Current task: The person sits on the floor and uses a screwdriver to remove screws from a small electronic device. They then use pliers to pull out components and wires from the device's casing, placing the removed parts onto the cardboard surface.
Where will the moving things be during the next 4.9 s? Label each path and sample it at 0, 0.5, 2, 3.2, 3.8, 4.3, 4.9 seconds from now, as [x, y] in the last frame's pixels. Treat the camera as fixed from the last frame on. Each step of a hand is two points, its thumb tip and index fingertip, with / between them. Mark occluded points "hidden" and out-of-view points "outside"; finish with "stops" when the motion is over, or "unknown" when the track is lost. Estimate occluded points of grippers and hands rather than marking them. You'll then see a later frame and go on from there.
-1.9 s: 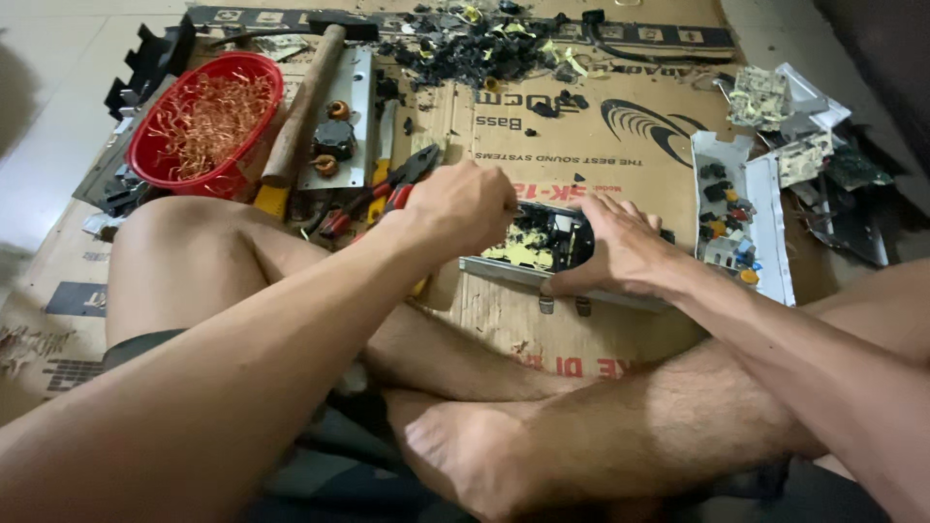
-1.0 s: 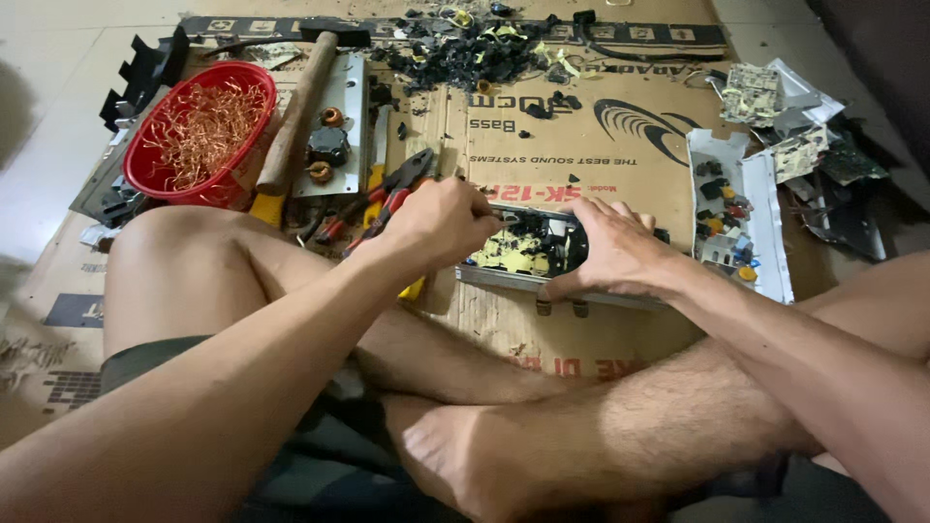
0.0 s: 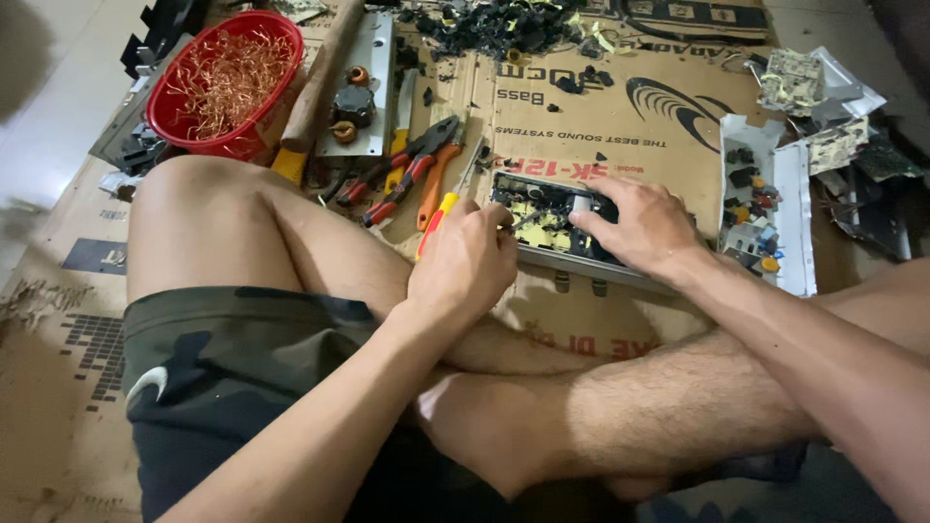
rectangular electronic device in metal casing: [581, 235] [586, 234] [541, 217] [576, 252] stops
wooden-handled screwdriver: [517, 211] [514, 223] hidden hidden [527, 235] [528, 239] [530, 244]
left hand: [502, 243]/[507, 231] [501, 247]/[506, 231] [600, 219]/[587, 208] [515, 225]/[529, 225] [511, 240]/[526, 242] [511, 239]/[513, 245] [518, 249]/[525, 259]
right hand: [577, 216]/[583, 192] [607, 193]/[611, 223] [590, 228]/[599, 199] [566, 290]/[590, 213] [562, 291]/[588, 212] [560, 285]/[586, 211] [556, 285]/[588, 210]

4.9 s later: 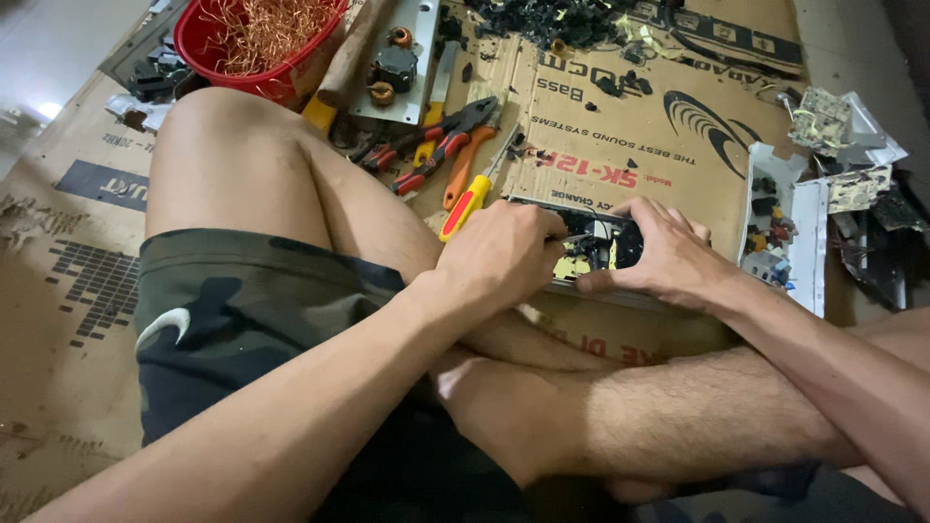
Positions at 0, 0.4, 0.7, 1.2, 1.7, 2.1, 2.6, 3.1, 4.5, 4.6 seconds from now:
rectangular electronic device in metal casing: [599, 253] [599, 252] [601, 252] [603, 250] [613, 240] [602, 250] [594, 249] [599, 267] [606, 260] [606, 260]
yellow and red screwdriver: [475, 193] [475, 193] [475, 193] [475, 193] [475, 193] [475, 193] [475, 193] [475, 193] [491, 184] [488, 180]
wooden-handled screwdriver: [567, 240] [572, 239] [573, 240] [582, 234] [575, 229] [570, 225] [561, 237] [550, 250] [518, 235] [518, 235]
left hand: [555, 243]/[556, 254] [562, 233]/[568, 233] [560, 229]/[561, 246] [566, 237]/[569, 237] [584, 249]/[581, 251] [565, 226]/[566, 223] [554, 242]/[547, 249] [554, 247]/[567, 249] [477, 196]/[467, 189] [471, 194]/[458, 189]
right hand: [578, 285]/[615, 216] [581, 288]/[614, 217] [580, 287]/[612, 217] [582, 286]/[612, 219] [607, 251]/[607, 219] [579, 280]/[615, 217] [579, 275]/[613, 216] [597, 267]/[615, 224] [625, 225]/[627, 215] [608, 237]/[612, 217]

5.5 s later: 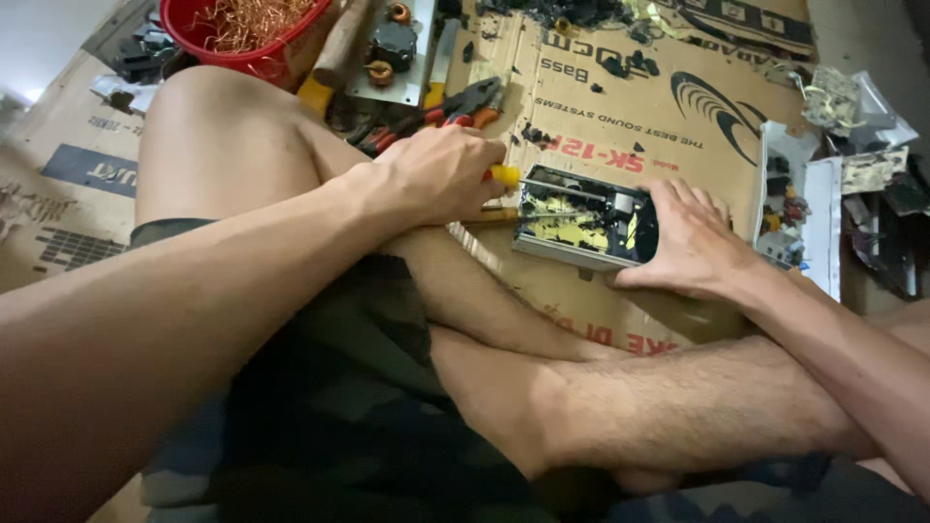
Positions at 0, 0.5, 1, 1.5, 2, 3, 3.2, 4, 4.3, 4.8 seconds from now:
yellow and red screwdriver: [503, 176] [500, 180] [498, 173] [501, 168] [497, 164] [502, 158] stops
left hand: [498, 186]/[498, 171] [498, 188]/[492, 174] [476, 196]/[482, 166] [491, 147]/[477, 146] [474, 140]/[462, 150] [480, 100]/[466, 159] [477, 132]/[482, 124] [482, 135]/[474, 127] [479, 120]/[470, 167] [474, 101]/[458, 166]

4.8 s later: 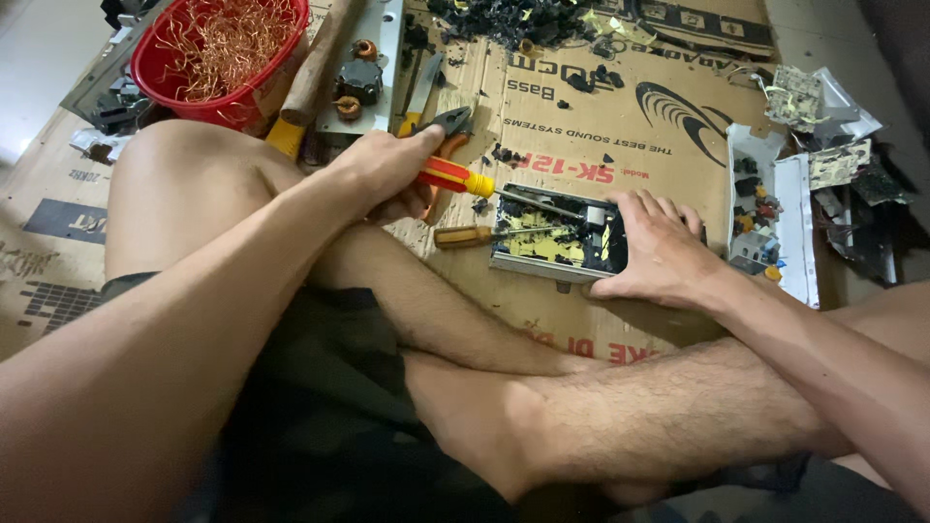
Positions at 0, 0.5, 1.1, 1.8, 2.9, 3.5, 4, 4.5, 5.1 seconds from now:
left hand: [441, 131]/[431, 194] [429, 152]/[425, 191] [442, 152]/[432, 197] [433, 184]/[445, 167] [435, 150]/[435, 193] [448, 156]/[448, 163] [459, 172]/[455, 169] [447, 148]/[454, 146] [455, 168]/[456, 158]

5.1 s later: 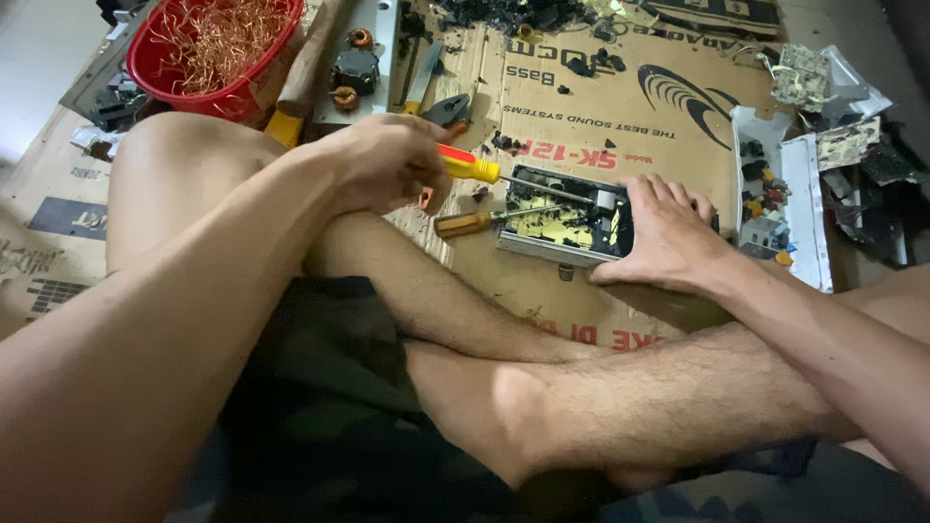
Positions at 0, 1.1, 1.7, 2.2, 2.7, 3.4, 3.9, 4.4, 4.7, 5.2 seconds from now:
rectangular electronic device in metal casing: [597, 224] [594, 229] [597, 238] [597, 238] [617, 230] stops
yellow and red screwdriver: [481, 170] [470, 159] [472, 164] [470, 171] [445, 215] stops
left hand: [452, 156]/[454, 146] [434, 110]/[431, 151] [437, 121]/[436, 156] [441, 136]/[435, 158] [559, 200]/[550, 205] [582, 199]/[570, 201] [581, 210]/[563, 202] [582, 212]/[546, 191] [596, 211]/[564, 201] [582, 216]/[561, 203]
right hand: [591, 275]/[621, 186] [589, 203]/[603, 198] [606, 149]/[586, 132] [584, 188]/[581, 206] [623, 279]/[659, 198] [595, 278]/[635, 186] [593, 280]/[634, 189] [632, 250]/[632, 184] [630, 198]/[643, 159] [652, 254]/[665, 214]

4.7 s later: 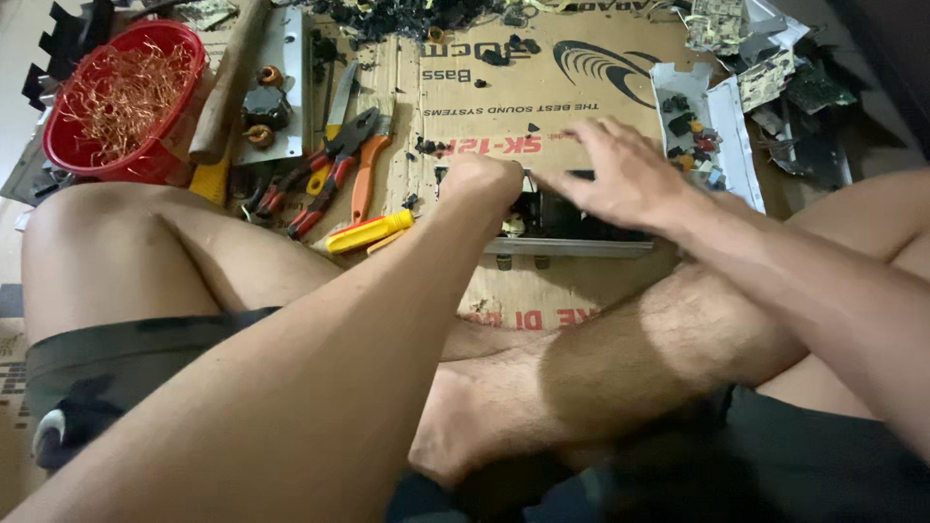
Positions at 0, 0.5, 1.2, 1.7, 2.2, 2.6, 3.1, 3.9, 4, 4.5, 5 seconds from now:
rectangular electronic device in metal casing: [549, 214] [552, 212] [550, 210] [549, 208] [548, 209] [549, 209] [549, 208] [552, 214] [552, 214] [552, 214] [531, 208]
wooden-handled screwdriver: [387, 243] [387, 243] [387, 243] [387, 243] [387, 243] [387, 243] [387, 243] [387, 243] [387, 243] [432, 221] [426, 228]
left hand: [534, 194]/[505, 189] [517, 202]/[500, 192] [513, 217]/[507, 202] [515, 189]/[517, 198] [517, 191]/[519, 200] [525, 219]/[521, 205] [526, 210]/[519, 207] [566, 172]/[563, 198] [565, 173]/[563, 206] [419, 176]/[427, 190] [400, 241]/[402, 239]
right hand: [550, 176]/[560, 134] [583, 226]/[596, 184] [564, 219]/[602, 182] [562, 215]/[596, 182] [562, 217]/[597, 181] [563, 218]/[599, 181] [562, 213]/[599, 179] [578, 181]/[566, 174] [581, 183]/[564, 174] [701, 122]/[711, 125] [515, 246]/[538, 163]

